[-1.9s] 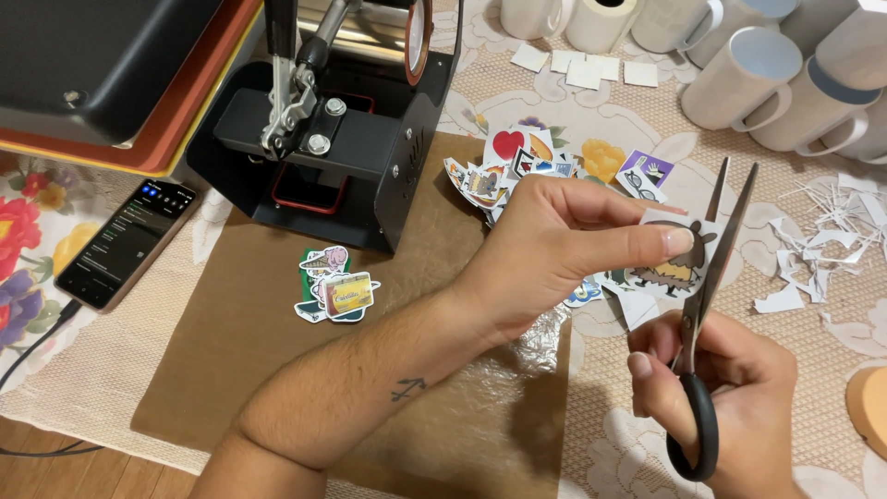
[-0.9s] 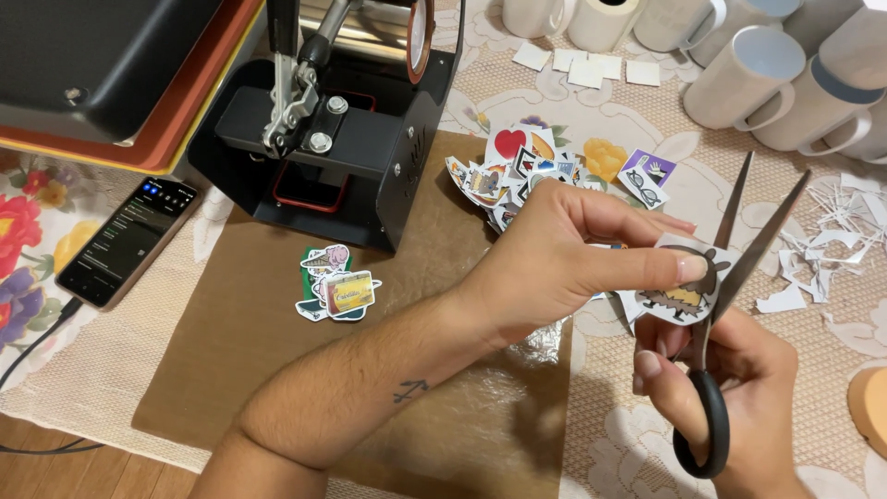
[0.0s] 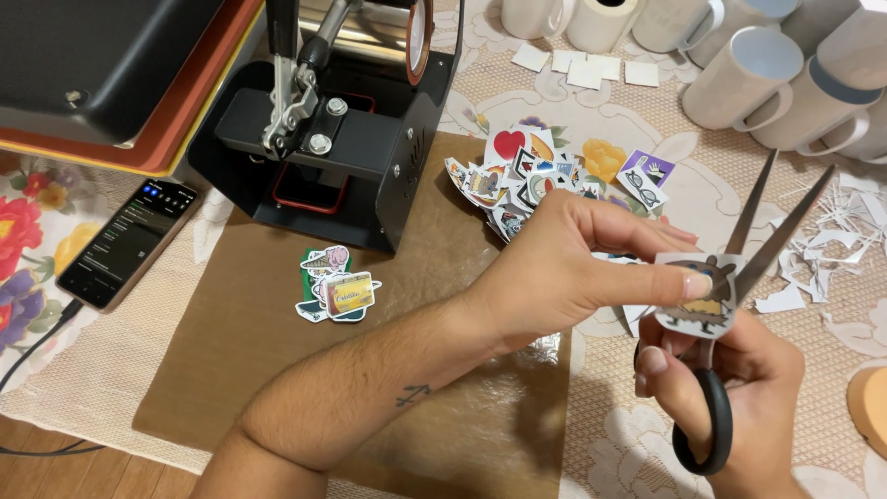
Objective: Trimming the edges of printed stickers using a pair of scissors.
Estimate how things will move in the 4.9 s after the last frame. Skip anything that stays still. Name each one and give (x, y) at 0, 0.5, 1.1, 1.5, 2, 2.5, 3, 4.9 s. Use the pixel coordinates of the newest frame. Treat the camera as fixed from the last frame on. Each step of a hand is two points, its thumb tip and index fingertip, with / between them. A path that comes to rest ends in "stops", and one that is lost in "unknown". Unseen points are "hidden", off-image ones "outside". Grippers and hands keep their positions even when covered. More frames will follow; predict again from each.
black-handled scissors: (710, 335) (705, 346) (703, 319) (692, 324) (689, 326) (715, 320) (711, 309) outside
brown cartoon animal sticker: (697, 294) (702, 297) (676, 263) (661, 248) (658, 245) (703, 226) (701, 225) (694, 277)
left hand: (697, 290)/(696, 265) (700, 296)/(699, 274) (686, 259)/(684, 243) (679, 240)/(680, 227) (679, 233)/(682, 222) (707, 259)/(715, 246) (704, 255)/(709, 283) (698, 295)/(693, 283)
right hand: (647, 350)/(666, 360) (648, 351)/(663, 349) (642, 355)/(670, 371) (635, 357)/(657, 372) (632, 361)/(656, 379) (651, 346)/(672, 361) (648, 337)/(673, 359) (845, 267)/(874, 268)

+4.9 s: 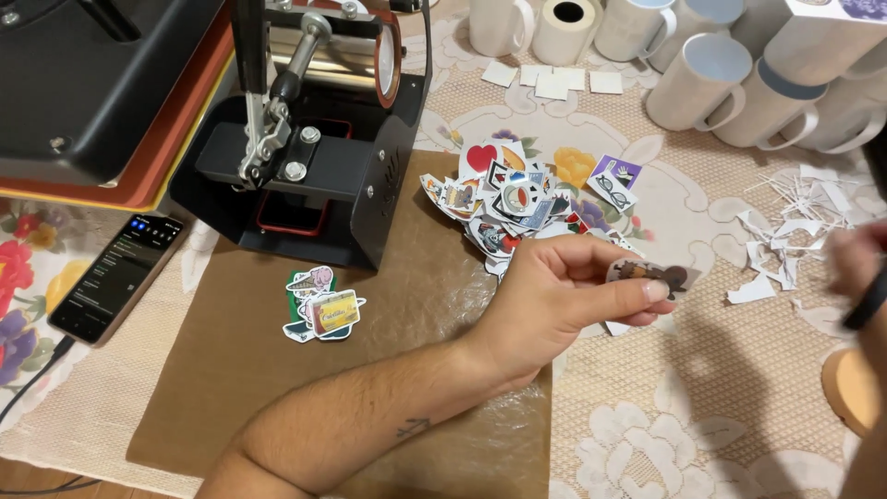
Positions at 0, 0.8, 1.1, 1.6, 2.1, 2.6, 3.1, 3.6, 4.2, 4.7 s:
black-handled scissors: (869, 299) (687, 363) (687, 362) (684, 363) (681, 364) (684, 376) stops
brown cartoon animal sticker: (651, 277) (672, 319) (672, 319) (669, 316) (667, 315) (668, 326) (666, 321) (669, 323) (669, 327) (669, 330)
left hand: (656, 294)/(652, 283) (685, 329)/(648, 373) (686, 330)/(654, 373) (687, 327)/(651, 371) (683, 328)/(658, 364) (683, 341)/(632, 362) (680, 337)/(646, 353) (687, 331)/(635, 367) (689, 334)/(648, 375) (688, 341)/(660, 376)
right hand: (805, 256)/(833, 256) (622, 384)/(643, 401) (623, 381)/(648, 404) (623, 386)/(643, 405) (622, 388)/(644, 400) (628, 400)/(647, 409) stops

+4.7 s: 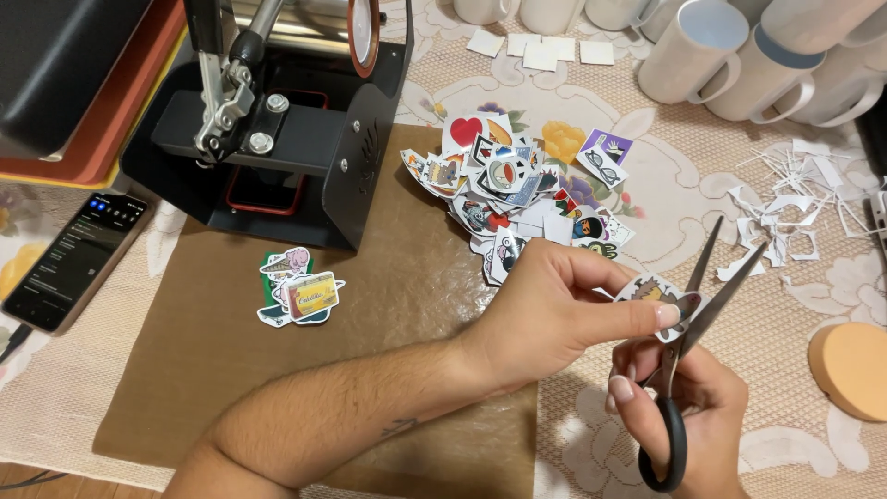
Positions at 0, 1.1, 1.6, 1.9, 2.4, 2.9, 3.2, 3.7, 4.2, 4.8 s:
black-handled scissors: (674, 351) (678, 347) (673, 351) (675, 356) (673, 351) (676, 348) (669, 351) (663, 356) (700, 342) (780, 279)
brown cartoon animal sticker: (658, 305) (657, 299) (652, 282) (655, 298) (659, 305) (655, 295) (649, 285) (648, 282) (643, 276) (647, 287)
left hand: (678, 316)/(648, 353) (671, 307)/(641, 327) (662, 290)/(614, 304) (668, 301)/(621, 332) (675, 310)/(645, 356) (672, 302)/(636, 334) (659, 285)/(623, 310) (656, 285)/(621, 304) (651, 279)/(647, 280) (653, 290)/(632, 277)
right hand: (615, 379)/(635, 391) (621, 372)/(640, 391) (617, 378)/(639, 396) (618, 382)/(646, 394) (620, 369)/(643, 387) (619, 372)/(642, 395) (613, 378)/(636, 393) (609, 380)/(634, 401) (638, 363)/(652, 379) (785, 249)/(789, 269)

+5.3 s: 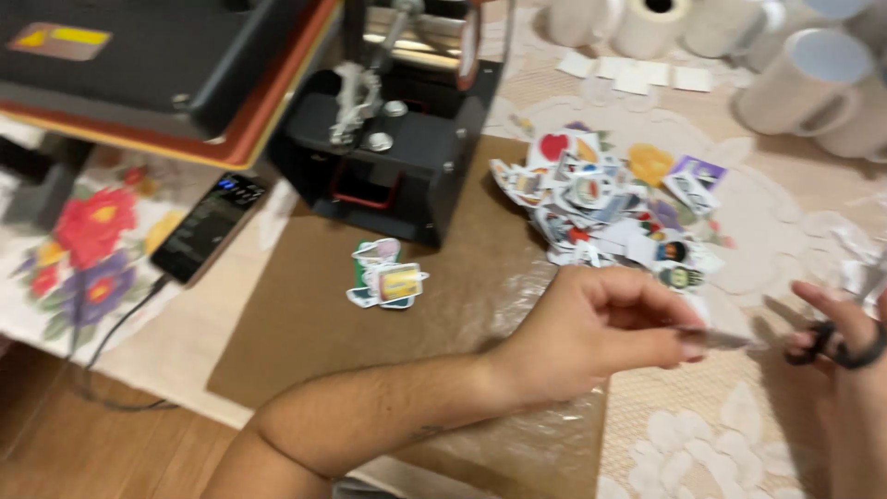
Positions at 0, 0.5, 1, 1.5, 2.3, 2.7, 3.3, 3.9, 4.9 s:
black-handled scissors: (840, 340) (811, 321) (779, 300) (854, 288) outside outside outside (734, 261) (839, 283)
brown cartoon animal sticker: (712, 338) (382, 266) (364, 256) stops
green bunny character sticker: (678, 277) (678, 277) (678, 277) (678, 277) (678, 277) (678, 277) (678, 277) (678, 275) (729, 255)
left hand: (696, 354)/(698, 326) (371, 275)/(371, 263) (664, 341)/(656, 310) (884, 287)/(870, 288) (821, 345)/(803, 315) (802, 291)/(800, 299) (713, 230)/(708, 223) (584, 268)/(596, 260) (707, 273)/(696, 261)
right hand: (821, 289)/(807, 287) (742, 320)/(761, 279) (736, 310)/outside (811, 315)/outside outside outside outside (688, 271)/(702, 275) (737, 312)/(772, 294)

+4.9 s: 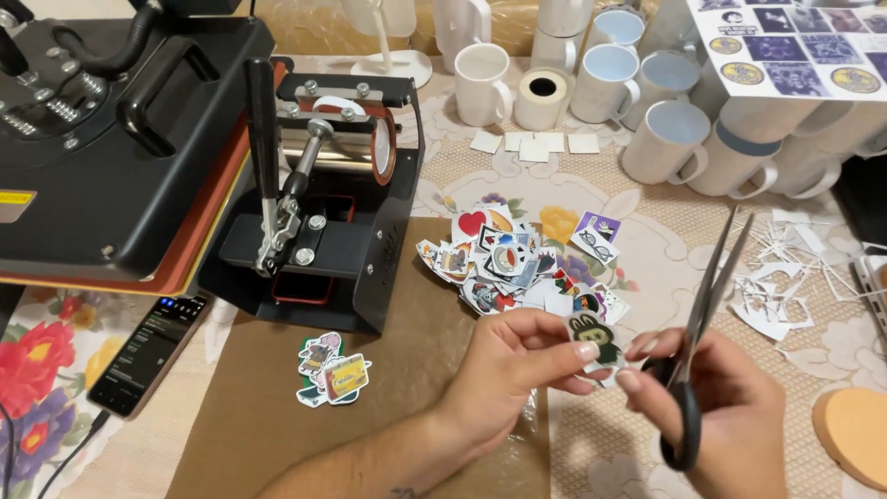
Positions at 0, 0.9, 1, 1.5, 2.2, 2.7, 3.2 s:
black-handled scissors: (692, 344) (650, 360) (653, 358) (650, 358) (654, 356) (649, 357) (642, 358)
green bunny character sticker: (596, 345) (608, 322) (608, 321) (603, 317) (605, 317) (595, 307) (588, 297)
left hand: (593, 352)/(585, 340) (628, 323)/(617, 346) (629, 322)/(616, 352) (628, 318)/(607, 352) (630, 319)/(619, 342) (623, 310)/(602, 340) (614, 300)/(593, 331)
right hand: (626, 377)/(649, 358) (585, 382)/(601, 368) (588, 377)/(602, 350) (586, 379)/(602, 370) (592, 376)/(605, 373) (589, 382)/(607, 392) (585, 384)/(608, 396)

